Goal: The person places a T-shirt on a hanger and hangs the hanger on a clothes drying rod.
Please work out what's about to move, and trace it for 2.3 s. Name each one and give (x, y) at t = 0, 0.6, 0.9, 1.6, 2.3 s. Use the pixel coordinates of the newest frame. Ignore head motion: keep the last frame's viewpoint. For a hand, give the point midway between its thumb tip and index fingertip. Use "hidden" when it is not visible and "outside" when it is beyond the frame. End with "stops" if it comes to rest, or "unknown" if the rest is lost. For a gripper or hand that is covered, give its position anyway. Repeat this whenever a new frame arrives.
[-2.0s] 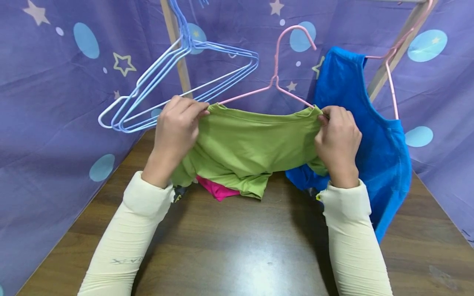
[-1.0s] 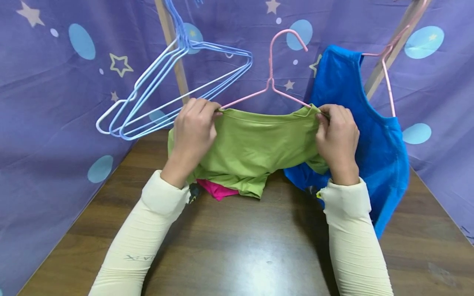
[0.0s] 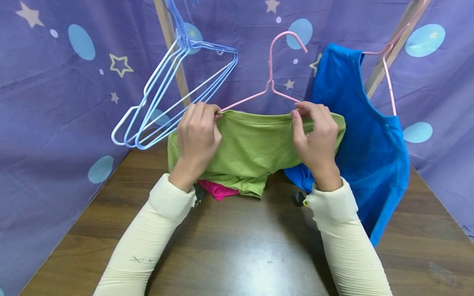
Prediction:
green T-shirt: (253, 148) (252, 148) (248, 150) (244, 147) (243, 142)
pink wire hanger: (271, 86) (269, 85) (264, 84) (259, 80) (255, 63)
left hand: (210, 111) (210, 111) (207, 111) (204, 107) (158, 80)
right hand: (290, 107) (260, 112) (249, 97) (255, 77) (250, 63)

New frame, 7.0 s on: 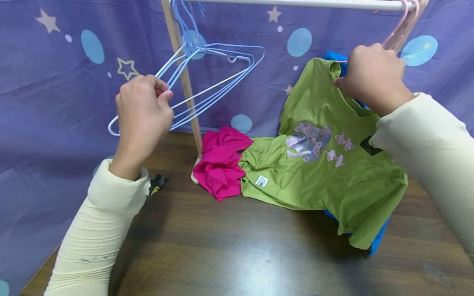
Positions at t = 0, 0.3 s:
pink wire hanger: (385, 46) (377, 58)
light blue wire hanger: (199, 62) (206, 50)
right hand: (338, 81) (321, 90)

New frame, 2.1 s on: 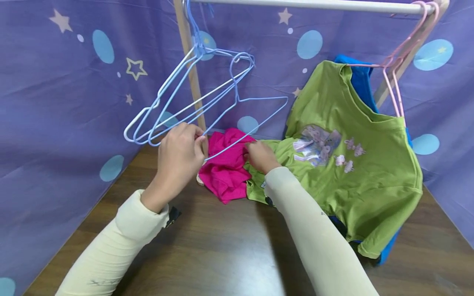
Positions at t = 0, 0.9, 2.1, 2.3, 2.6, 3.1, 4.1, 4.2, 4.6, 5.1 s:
light blue wire hanger: (237, 111) (240, 114) (241, 112) (241, 112) (243, 112) (240, 113) (239, 122) (239, 122) (239, 119) (238, 115)
magenta T-shirt: (226, 164) (226, 165) (232, 164) (233, 164) (235, 163) (239, 160) (244, 158) stops
left hand: (197, 136) (198, 136) (198, 135) (199, 136) (199, 137) (194, 137) (186, 137) stops
right hand: (241, 155) (244, 141) (266, 154) (268, 144) (277, 129) (281, 116) (298, 110) stops

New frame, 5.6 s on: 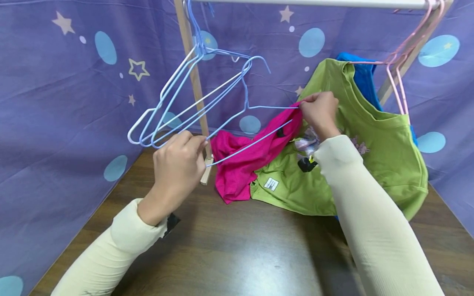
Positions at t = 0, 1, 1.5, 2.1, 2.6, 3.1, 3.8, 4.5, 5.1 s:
left hand: (197, 141) (210, 140) (204, 137) (203, 136) (204, 135) (203, 134) (206, 134) stops
right hand: (297, 104) (287, 101) (287, 105) (284, 107) (274, 108) (278, 108) (272, 108) (253, 104) (252, 105)

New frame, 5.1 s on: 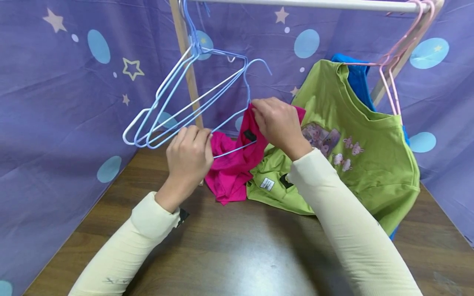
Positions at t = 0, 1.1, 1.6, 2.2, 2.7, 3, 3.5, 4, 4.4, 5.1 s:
light blue wire hanger: (248, 113) (254, 110) (257, 108) (263, 105) (273, 102) (279, 102) (283, 100) (285, 102) (283, 108) (296, 97)
magenta T-shirt: (238, 156) (253, 141) (250, 142) (252, 147) (248, 149) (243, 149) (241, 145) (242, 145) (242, 147) (239, 139)
left hand: (204, 132) (247, 150) (248, 162) (235, 156) (221, 149) (215, 148) (209, 143) (211, 143) (221, 146) (206, 119)
right hand: (248, 105) (253, 102) (256, 101) (263, 98) (272, 98) (279, 99) (286, 97) (289, 98) (285, 106) (294, 100)

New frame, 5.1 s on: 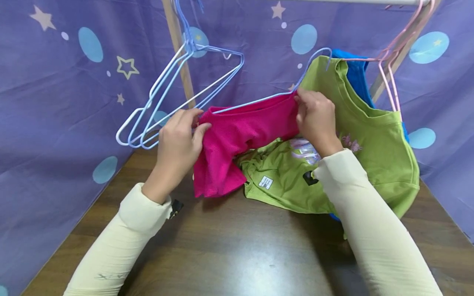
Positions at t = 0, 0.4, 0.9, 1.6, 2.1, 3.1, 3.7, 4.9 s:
light blue wire hanger: (293, 95) (294, 93) (284, 98) (288, 99) (283, 104) (285, 114) (285, 115) (268, 120)
magenta T-shirt: (236, 138) (233, 134) (233, 141) (235, 143) (238, 147) (239, 154) stops
left hand: (202, 118) (189, 115) (199, 111) (205, 118) (220, 120) (219, 125) (218, 125) (229, 124)
right hand: (292, 97) (294, 97) (286, 97) (288, 99) (284, 105) (284, 112) (286, 112) (267, 118)

